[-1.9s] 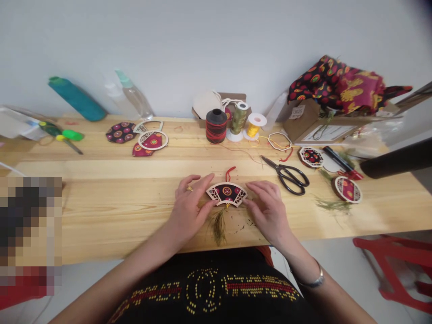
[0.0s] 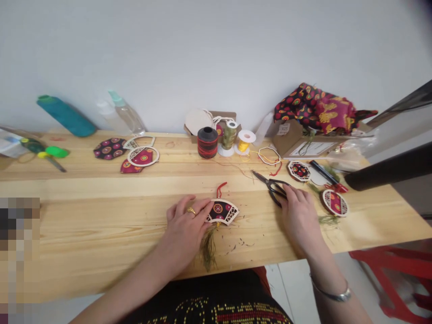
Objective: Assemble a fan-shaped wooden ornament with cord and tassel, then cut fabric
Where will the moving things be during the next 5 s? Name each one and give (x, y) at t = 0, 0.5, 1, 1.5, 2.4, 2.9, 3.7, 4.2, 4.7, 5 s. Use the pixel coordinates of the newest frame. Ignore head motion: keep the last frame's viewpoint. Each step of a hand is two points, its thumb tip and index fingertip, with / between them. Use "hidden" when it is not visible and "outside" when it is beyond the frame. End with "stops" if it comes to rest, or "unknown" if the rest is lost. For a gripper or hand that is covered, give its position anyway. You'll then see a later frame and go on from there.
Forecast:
black scissors: (274, 187) (265, 169) stops
left hand: (206, 218)/(214, 205) (206, 218)/(214, 205) (208, 219)/(215, 205) (207, 220)/(216, 204) (210, 221)/(213, 201) (199, 213)/(202, 193) (207, 220)/(206, 201) (206, 220)/(205, 195) stops
right hand: (282, 196)/(281, 185) (270, 176)/(269, 176) (233, 214)/(226, 198) (220, 232)/(222, 200) (229, 221)/(226, 201) (228, 222)/(226, 201) (228, 222)/(225, 200) stops

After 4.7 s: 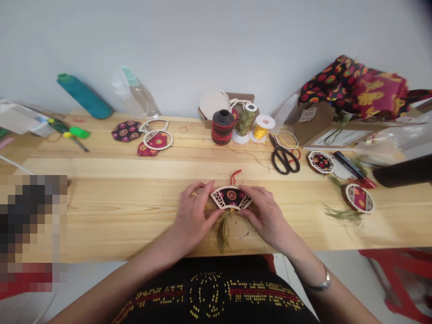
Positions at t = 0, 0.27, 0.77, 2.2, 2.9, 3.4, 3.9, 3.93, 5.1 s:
left hand: (221, 206)/(218, 180) (220, 207)/(218, 181) (222, 207)/(223, 180) (222, 205)/(223, 176) (217, 200)/(221, 177) (218, 206)/(219, 178) (216, 208)/(218, 177) (216, 207)/(219, 176) (206, 199)/(207, 172)

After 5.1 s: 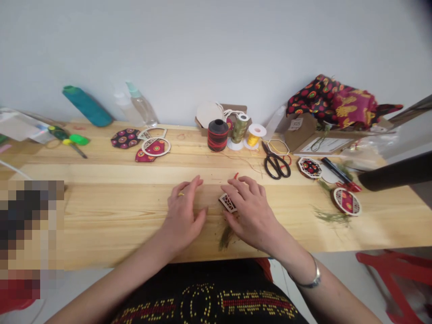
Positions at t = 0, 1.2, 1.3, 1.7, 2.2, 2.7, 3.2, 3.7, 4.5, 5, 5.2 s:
fan-shaped wooden ornament with tassel: (233, 201) (259, 193) (264, 193) (284, 190) (307, 185) stops
round wooden ring frame: (156, 147) (156, 147) (156, 147) (156, 147) (156, 147) (156, 147) (153, 148) (128, 138) (127, 145) (122, 144) (123, 144)
stack of wooden cutout panels: (209, 115) (209, 115) (209, 115) (209, 115) (209, 115) (209, 115) (209, 115) (209, 115) (209, 115) (203, 116) (200, 109)
left hand: (202, 204)/(202, 177) (196, 203)/(197, 180) (196, 203)/(197, 180) (197, 203)/(198, 181) (197, 203)/(200, 181) (196, 203)/(200, 179) (167, 153)/(145, 137) (143, 144)/(117, 133) (150, 153)/(139, 140) (157, 152)/(147, 137) (161, 154)/(151, 137)
right hand: (230, 210)/(222, 189) (253, 198)/(254, 187) (258, 196)/(260, 180) (278, 192)/(285, 177) (300, 187)/(314, 175) (258, 197)/(257, 202) (241, 207)/(248, 219) (242, 208)/(246, 221) (231, 114)/(225, 111) (210, 117)/(213, 110) (207, 111)/(211, 107)

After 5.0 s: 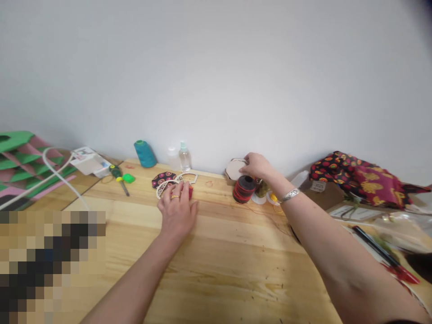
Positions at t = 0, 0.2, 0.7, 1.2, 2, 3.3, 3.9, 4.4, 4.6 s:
stack of wooden cutout panels: (236, 169) (236, 166) (241, 242) (225, 246) (240, 238) (233, 225) (245, 237) (242, 232) (236, 225)
plain octagonal wooden panel: hidden hidden hidden hidden (250, 237) (263, 229) (266, 235) (269, 240) (269, 240)
left hand: (193, 199)/(188, 183) (196, 200)/(191, 184) (232, 222)/(233, 209) (222, 240)/(221, 227) (243, 243)/(241, 223) (224, 224)/(226, 213) (244, 245)/(241, 219) (238, 234)/(235, 215) (233, 226)/(228, 208)
right hand: (241, 171)/(244, 164) (241, 167)/(243, 163) (247, 238)/(242, 234) (307, 250)/(287, 246) (240, 251)/(244, 215) (256, 238)/(261, 216) (255, 234)/(257, 231) (278, 216)/(277, 224) (280, 214)/(278, 217)

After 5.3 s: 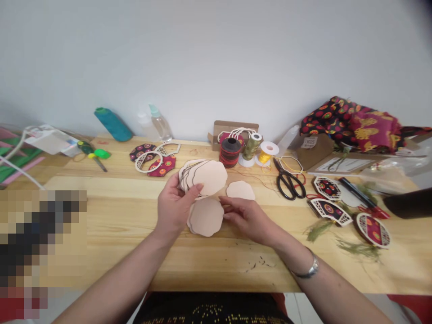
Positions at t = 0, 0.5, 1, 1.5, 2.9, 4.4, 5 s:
stack of wooden cutout panels: (203, 178) (217, 193) (194, 176) (209, 181) (222, 199) (226, 193) (227, 198)
small stack of plain scalloped wooden panels: (205, 217) (197, 213) stops
small stack of plain scalloped wooden panels: hidden hidden (234, 185) (206, 204) stops
octagonal wooden lattice frame: hidden hidden (197, 177) (215, 184) (248, 223) stops
left hand: (204, 183)/(193, 167) (217, 199)/(212, 179) (189, 180)/(188, 171) (206, 187)/(202, 174) (218, 201)/(218, 186) (215, 191)/(218, 181) (216, 196)/(225, 190)
right hand: (225, 215)/(210, 203) (234, 191)/(236, 193) (242, 185)/(243, 190) (232, 197)/(227, 199) (236, 200)/(233, 195) (241, 187)/(238, 187) (237, 192)/(235, 192)

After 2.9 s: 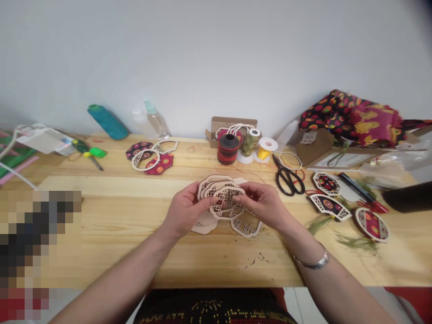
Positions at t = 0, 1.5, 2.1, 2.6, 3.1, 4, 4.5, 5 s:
stack of wooden cutout panels: (220, 196) (224, 190) (226, 195) (224, 189) (200, 157) (242, 219) (244, 223) (245, 223)
bunch of thin wooden outline frames: (238, 130) (238, 130) (238, 130) (238, 130) (238, 130) (238, 130) (236, 131) (245, 115)
left hand: (216, 198)/(216, 183) (212, 188)/(216, 178) (214, 193)/(224, 187) (218, 196)/(218, 188) (193, 165)/(193, 158) (235, 217)/(240, 209) (236, 220)/(243, 211) (237, 222)/(242, 214)
right hand: (234, 197)/(231, 192) (239, 184)/(236, 184) (235, 189)/(233, 189) (235, 190)/(232, 186) (250, 175)/(246, 182) (242, 122)/(234, 119) (240, 126)/(233, 126) (252, 102)/(252, 102)

